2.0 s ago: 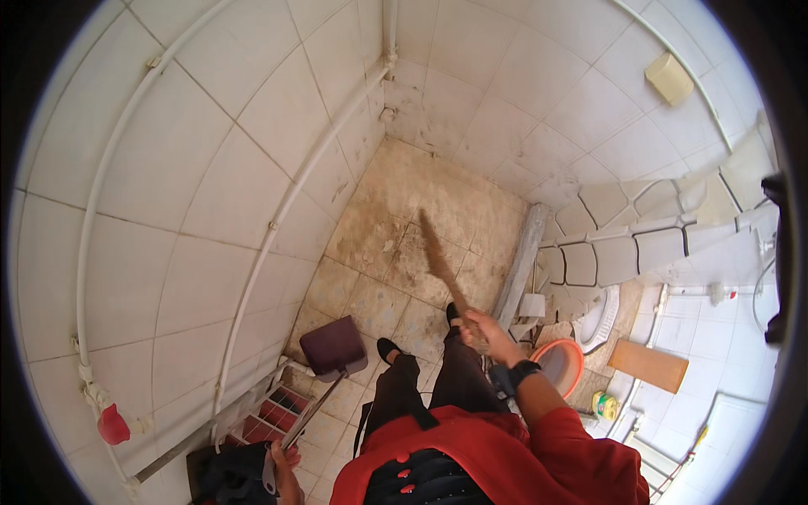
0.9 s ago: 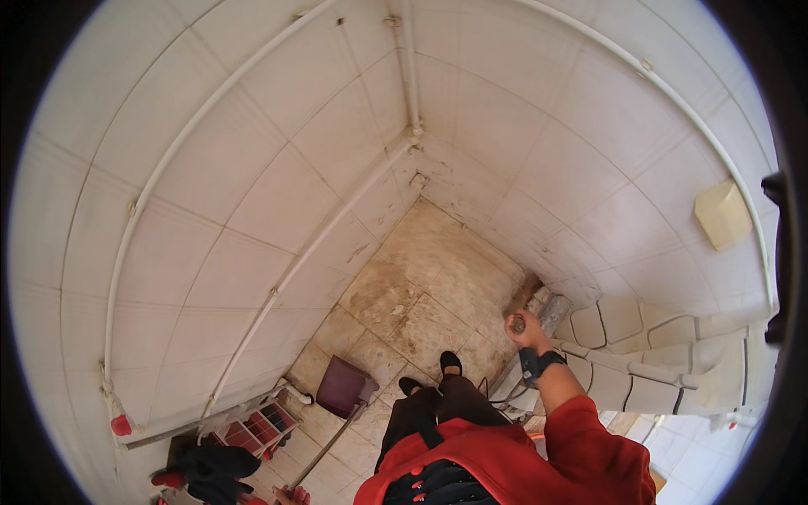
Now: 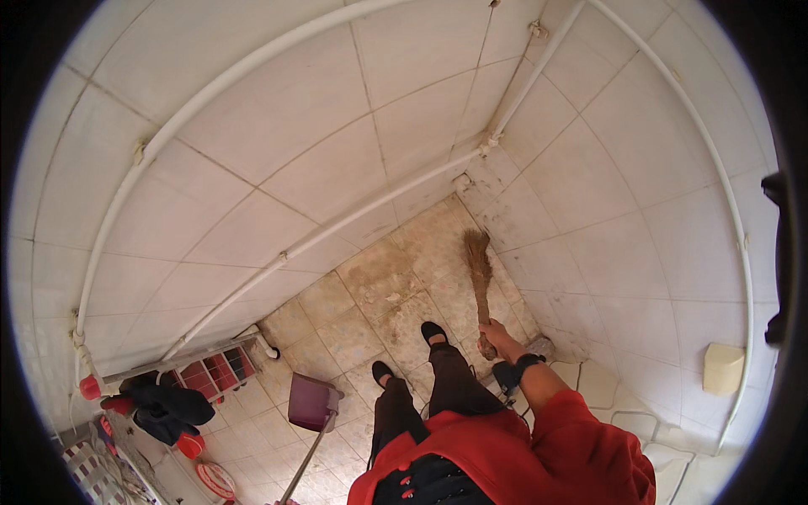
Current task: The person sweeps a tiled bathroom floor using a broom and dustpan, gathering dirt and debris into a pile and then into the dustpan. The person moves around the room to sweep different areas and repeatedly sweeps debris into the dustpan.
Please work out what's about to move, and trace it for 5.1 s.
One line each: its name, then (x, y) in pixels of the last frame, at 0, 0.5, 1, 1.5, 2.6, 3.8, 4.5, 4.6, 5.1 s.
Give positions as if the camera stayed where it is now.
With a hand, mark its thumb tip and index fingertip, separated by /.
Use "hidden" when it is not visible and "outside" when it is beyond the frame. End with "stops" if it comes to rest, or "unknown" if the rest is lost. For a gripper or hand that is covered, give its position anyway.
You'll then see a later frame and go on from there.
brown straw broom: (480, 280) (477, 246) (469, 233) (460, 242) (422, 299) (345, 379) (463, 288) (448, 296) (470, 248)
purple long-handled dustpan: (313, 404) (327, 385) (341, 369) (337, 394) (319, 414) (312, 447) (327, 440) (327, 432) (337, 405)
left hand: outside/(282, 504) (273, 504)/(289, 504) outside outside outside outside outside outside outside
right hand: (481, 327)/(481, 325) (482, 286)/(481, 284) (469, 263)/(467, 262) (462, 279)/(465, 275) (473, 335)/(469, 338) (392, 397)/(397, 397) (481, 321)/(483, 327) (472, 331)/(475, 333) (476, 272)/(478, 280)

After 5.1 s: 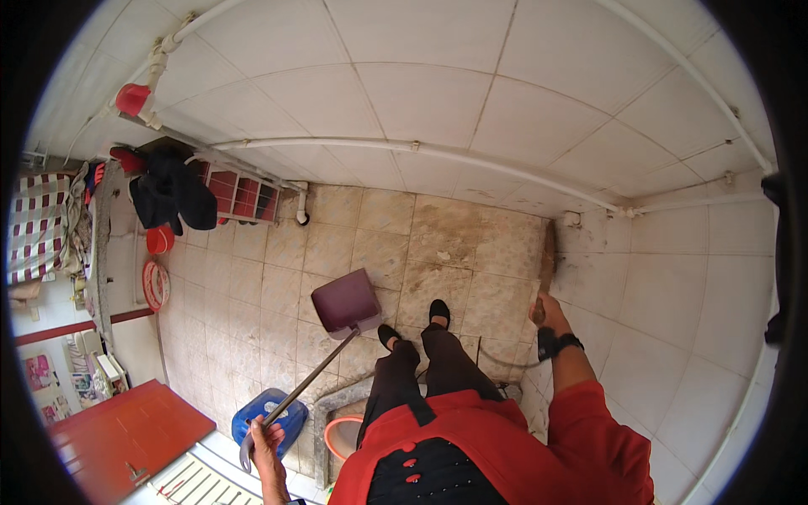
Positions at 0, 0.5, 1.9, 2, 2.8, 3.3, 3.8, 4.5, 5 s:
brown straw broom: (547, 271) (481, 279) (401, 302) (420, 307) (406, 320) (511, 329) (444, 325) (450, 342) (479, 364)
purple long-handled dustpan: (346, 306) (359, 304) (290, 314) (287, 317) (310, 322) (330, 309) (326, 316) (338, 321) (360, 313)
left hand: (252, 422)/(262, 418) (262, 416)/(271, 413) (216, 385)/(221, 381) (213, 383)/(218, 379) (217, 380)/(223, 376) (235, 369)/(238, 363) (265, 351)/(264, 342) (291, 341)/(286, 336) (259, 341)/(257, 337)
right hand: (536, 293)/(532, 300) (503, 337)/(509, 321) (407, 361)/(424, 347) (430, 369)/(442, 356) (403, 370)/(414, 360) (492, 361)/(494, 359) (426, 368)/(432, 363) (447, 415)/(457, 404) (454, 401)/(454, 398)

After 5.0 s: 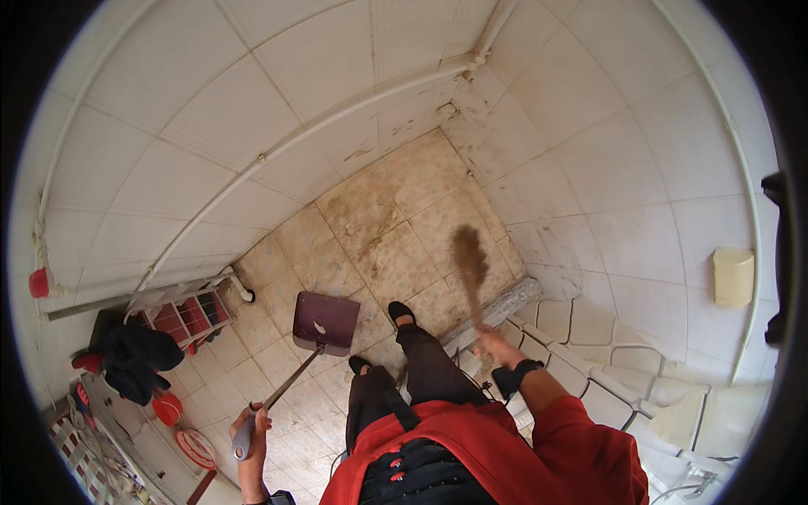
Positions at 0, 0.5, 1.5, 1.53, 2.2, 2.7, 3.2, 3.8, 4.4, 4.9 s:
brown straw broom: (472, 285) (510, 268) (440, 313) (431, 312) (515, 287) (442, 197) (411, 187) (364, 231) (352, 284) (363, 245)
purple long-handled dustpan: (324, 323) (316, 335) (315, 357) (315, 356) (314, 329) (328, 310) (323, 313) (311, 359) (287, 384) (295, 372)
left hand: (264, 411)/(263, 409) (259, 430)/(254, 425) (246, 434)/(246, 428) (246, 434)/(246, 428) (254, 430)/(255, 425) (271, 435)/(274, 433) (313, 460)/(315, 457) (329, 476)/(330, 475) (307, 474)/(309, 475) (304, 472)/(303, 469)
right hand: (479, 331)/(478, 330) (504, 314)/(505, 309) (440, 355)/(440, 355) (434, 354)/(434, 353) (502, 299)/(508, 298) (465, 234)/(464, 238) (416, 219)/(424, 212) (422, 266)/(418, 244) (415, 307)/(412, 286) (408, 283)/(406, 263)

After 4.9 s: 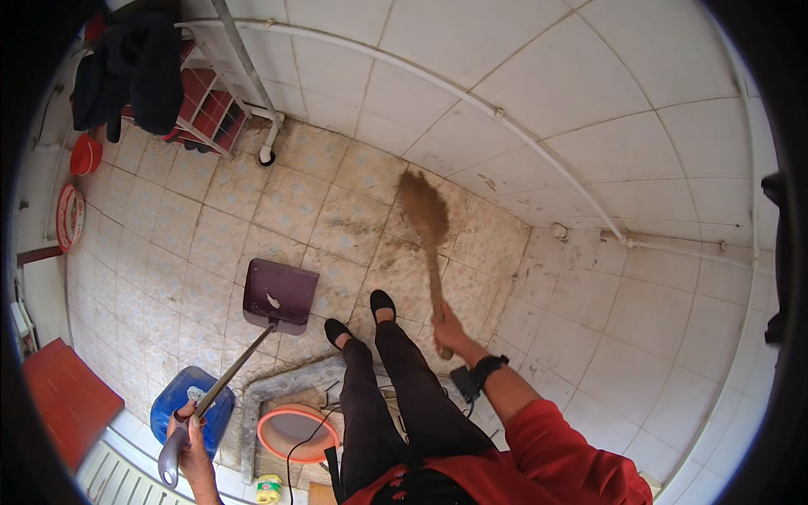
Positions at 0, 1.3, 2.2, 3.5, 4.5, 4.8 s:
brown straw broom: (431, 250) (370, 206) (321, 193) (352, 253) (456, 275) (374, 293)
purple long-handled dustpan: (279, 297) (245, 300) (190, 315) (220, 314) (266, 308) (265, 310)
left hand: (192, 416)/(190, 407) (206, 386)/(198, 375) (204, 410)/(189, 397) (199, 406)/(190, 395) (205, 385)/(201, 378) (214, 377)/(209, 369)
right hand: (433, 317)/(443, 298) (404, 270)/(407, 245) (391, 248)/(378, 215) (419, 333)/(419, 304) (457, 329)/(462, 322) (404, 370)/(415, 349)

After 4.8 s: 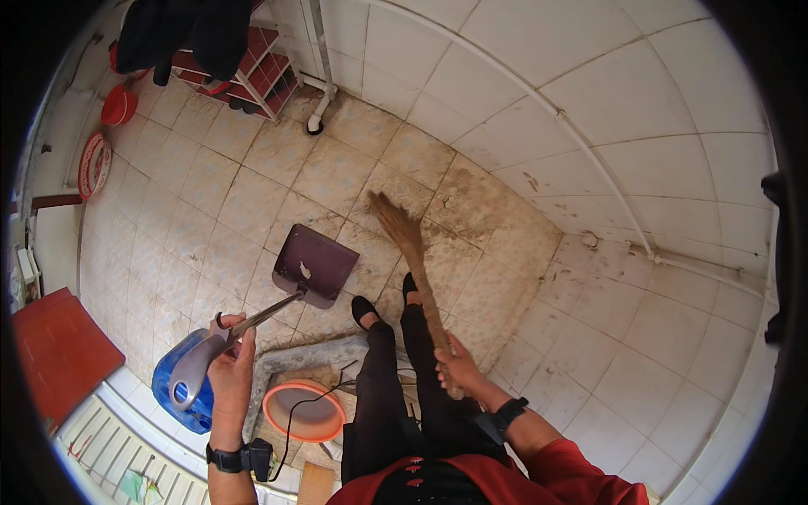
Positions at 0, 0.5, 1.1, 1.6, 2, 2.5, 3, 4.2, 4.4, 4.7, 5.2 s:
brown straw broom: (417, 270) (426, 229) (419, 245) (481, 274) (392, 265) (485, 219) (387, 241) (365, 161) (331, 189) (330, 224) (402, 260)
purple long-handled dustpan: (314, 266) (309, 259) (309, 256) (300, 258) (286, 260) (229, 289) (237, 281) (183, 233) (183, 231) (198, 234) (233, 240)
left hand: (246, 332)/(240, 323) (248, 329)/(246, 328) (245, 326)/(248, 322) (237, 341)/(242, 343) (215, 358)/(222, 358) (198, 374)/(204, 373) (187, 372)/(194, 370) (131, 315)/(139, 322) (136, 311)/(144, 317) (140, 308)/(148, 313) (136, 298)/(145, 306)
right hand: (438, 350)/(449, 332) (437, 307)/(450, 284) (442, 313)/(451, 289) (481, 302)/(478, 309) (394, 297)/(395, 302) (493, 241)/(493, 247) (404, 276)/(409, 262) (369, 199)/(378, 179) (343, 239)/(356, 214) (355, 291)/(369, 268) (387, 296)/(384, 301)

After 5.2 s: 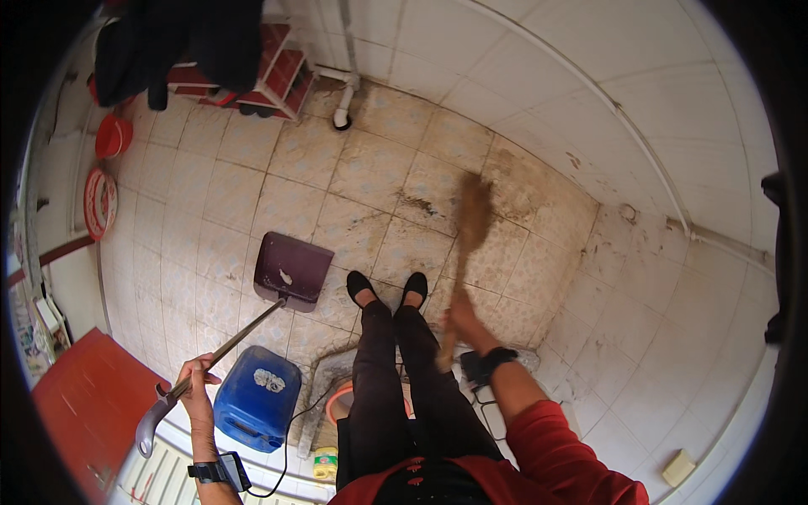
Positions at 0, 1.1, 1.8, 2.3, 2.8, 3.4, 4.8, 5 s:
brown straw broom: (463, 256) (446, 282) (460, 341) (466, 346) (370, 305) (341, 337) (341, 350) (348, 305)
purple long-handled dustpan: (292, 271) (278, 278) (237, 277) (248, 280) (223, 279) (192, 286) (209, 251) (206, 249)
left hand: (197, 361)/(208, 364) (158, 362)/(170, 367) (141, 344)/(150, 345) (133, 327)/(141, 329) (140, 338)/(149, 340) (142, 352)/(148, 354) (110, 312)/(122, 310) (111, 315)/(123, 313)
right hand: (453, 295)/(449, 299) (429, 316)/(426, 320) (455, 374)/(446, 375) (458, 368)/(447, 374) (357, 329)/(353, 332) (342, 348)/(329, 353) (360, 367)/(364, 355) (373, 318)/(375, 311)

